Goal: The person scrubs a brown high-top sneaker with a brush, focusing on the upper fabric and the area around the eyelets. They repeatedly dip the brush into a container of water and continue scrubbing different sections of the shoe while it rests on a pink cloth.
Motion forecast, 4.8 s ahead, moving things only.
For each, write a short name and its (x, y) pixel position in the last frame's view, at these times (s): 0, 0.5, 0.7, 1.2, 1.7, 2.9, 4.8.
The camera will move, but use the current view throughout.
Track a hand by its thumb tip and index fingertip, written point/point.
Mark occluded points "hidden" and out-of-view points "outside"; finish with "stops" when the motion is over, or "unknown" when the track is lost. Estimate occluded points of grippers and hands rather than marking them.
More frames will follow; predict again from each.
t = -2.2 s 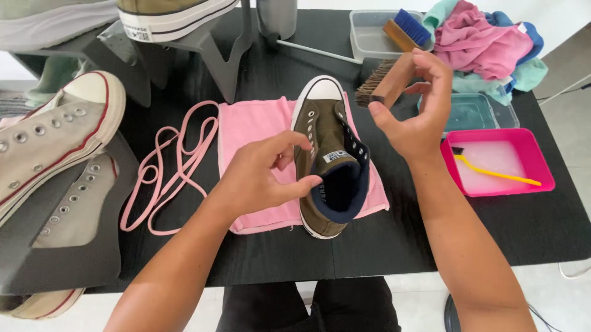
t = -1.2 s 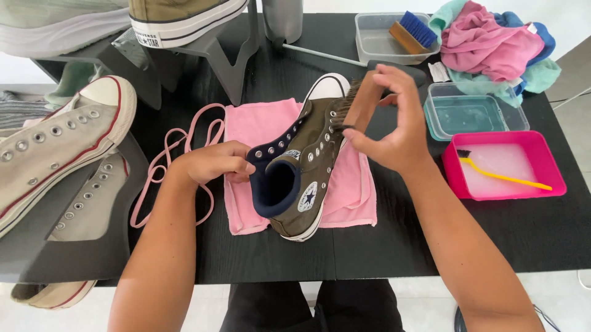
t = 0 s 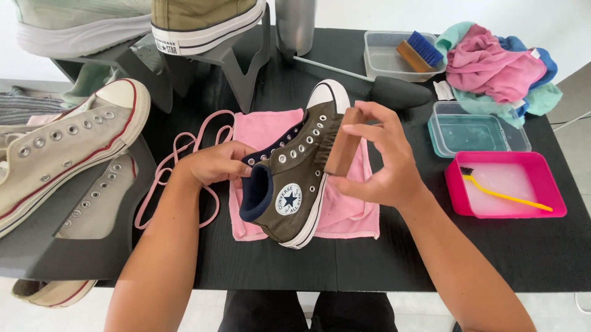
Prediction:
wooden brush with dark bristles: (341, 143) (400, 53) (400, 42) (385, 48) (384, 48) (400, 41) (398, 43)
right hand: (329, 177)/(345, 126) (394, 69)/(396, 35) (388, 50)/(404, 24) (380, 63)/(388, 25) (378, 59)/(382, 30) (383, 56)/(407, 8) (386, 58)/(396, 50)

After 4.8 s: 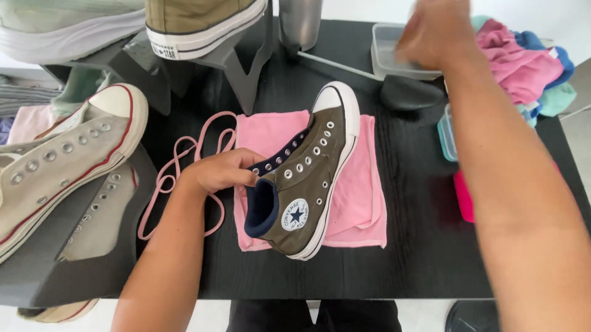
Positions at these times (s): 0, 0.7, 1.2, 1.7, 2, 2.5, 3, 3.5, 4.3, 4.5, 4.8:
wooden brush with dark bristles: (409, 37) (362, 84) (333, 170) (365, 136) (329, 168) (347, 154) (328, 195) (332, 198) (337, 172) (326, 209) (297, 235)
right hand: (395, 53)/(407, 44) (357, 105)/(372, 64) (327, 214)/(333, 153) (354, 176)/(369, 118) (315, 202)/(326, 150) (327, 185)/(351, 140) (314, 227)/(331, 175) (320, 248)/(335, 184) (313, 202)/(336, 165) (312, 238)/(325, 196) (288, 242)/(284, 246)

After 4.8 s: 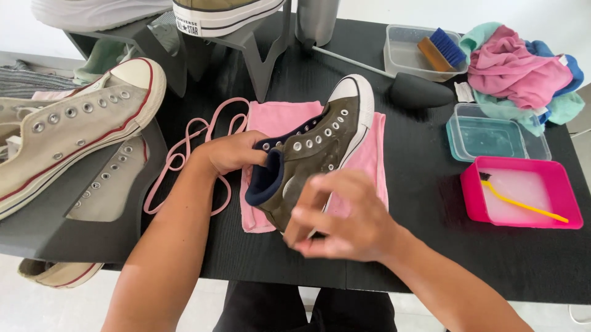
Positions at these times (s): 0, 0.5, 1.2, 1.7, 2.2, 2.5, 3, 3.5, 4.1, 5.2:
olive-brown high-top sneaker: (307, 159) (317, 160) (317, 150) (315, 150) stops
wooden brush with dark bristles: (306, 211) (310, 214) (326, 187) (337, 176) (349, 149) (340, 145) (346, 141) (337, 168) (314, 221) (308, 210)
left hand: (272, 164)/(273, 170) (281, 161)/(276, 166) (281, 163)/(284, 166) (279, 170)/(279, 170) (282, 171)/(267, 171) (281, 172)/(265, 171) (279, 173)/(263, 172) (280, 175)/(263, 172) (278, 174)/(258, 165) (277, 174)/(253, 160)
right hand: (295, 221)/(294, 216) (289, 227)/(294, 223) (305, 219)/(310, 201) (325, 222)/(335, 169) (334, 195)/(354, 148) (331, 181)/(350, 142) (333, 174)/(353, 135) (330, 209)/(342, 142) (303, 252)/(298, 210) (295, 253)/(302, 202)

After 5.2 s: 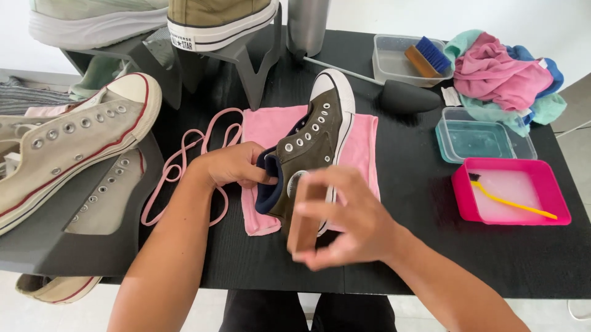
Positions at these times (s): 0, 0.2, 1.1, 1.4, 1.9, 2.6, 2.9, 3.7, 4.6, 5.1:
wooden brush with dark bristles: (305, 217) (330, 165) (294, 211) (339, 154) (342, 173) (346, 171) (335, 159) (306, 190) (298, 206) (298, 201)
right hand: (293, 260)/(299, 209) (311, 197)/(339, 155) (288, 251)/(302, 198) (320, 189)/(360, 142) (331, 213)/(346, 146) (339, 218)/(366, 141) (322, 199)/(354, 136) (296, 233)/(316, 179) (299, 255)/(299, 195) (297, 244)/(302, 193)

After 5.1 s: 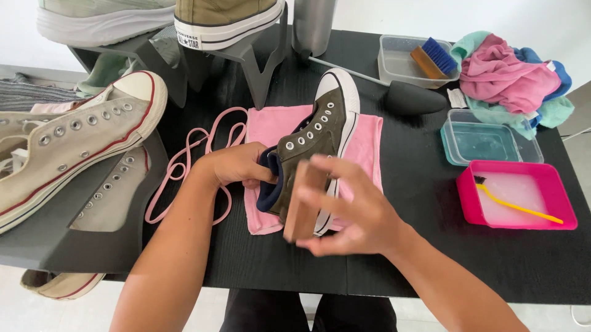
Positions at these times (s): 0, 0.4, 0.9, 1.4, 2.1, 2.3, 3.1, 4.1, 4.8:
wooden brush with dark bristles: (302, 201) (299, 210) (320, 194) (342, 150) (346, 145) (308, 195) (342, 150) (335, 171) (350, 144)
left hand: (275, 181)/(258, 176) (276, 182)/(259, 177) (278, 182)/(261, 178) (278, 182)/(265, 180) (279, 182)/(263, 180) (275, 183)/(258, 174) (281, 182)/(269, 181) (282, 181)/(266, 181) (290, 181)/(273, 182)
right hand: (300, 244)/(306, 193) (299, 258)/(304, 197) (315, 231)/(311, 185) (321, 181)/(339, 143) (324, 179)/(343, 137) (300, 228)/(307, 181) (324, 181)/(342, 135) (321, 206)/(332, 154) (330, 174)/(356, 124)

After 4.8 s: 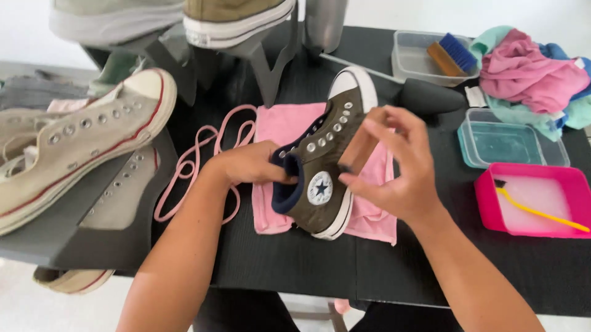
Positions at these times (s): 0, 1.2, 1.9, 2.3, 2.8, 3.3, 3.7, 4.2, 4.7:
olive-brown high-top sneaker: (323, 159) (329, 159) (330, 158) (335, 161) (330, 158) stops
wooden brush with dark bristles: (360, 142) (366, 131) (358, 132) (379, 114) (377, 125) (376, 109) (366, 157) (361, 170) (372, 120)
left hand: (298, 179)/(280, 181) (305, 184)/(303, 182) (311, 183)/(285, 183) (312, 182)/(287, 183) (303, 182)/(279, 184) (309, 187)/(290, 187) (306, 187)/(289, 186) (309, 187)/(288, 188) (304, 187)/(287, 187)
right hand: (339, 173)/(366, 121) (342, 164)/(379, 111) (337, 166)/(371, 113) (362, 139)/(390, 95) (366, 161)/(379, 109) (365, 142)/(383, 96) (375, 196)/(360, 144) (366, 211)/(353, 149) (362, 153)/(380, 103)

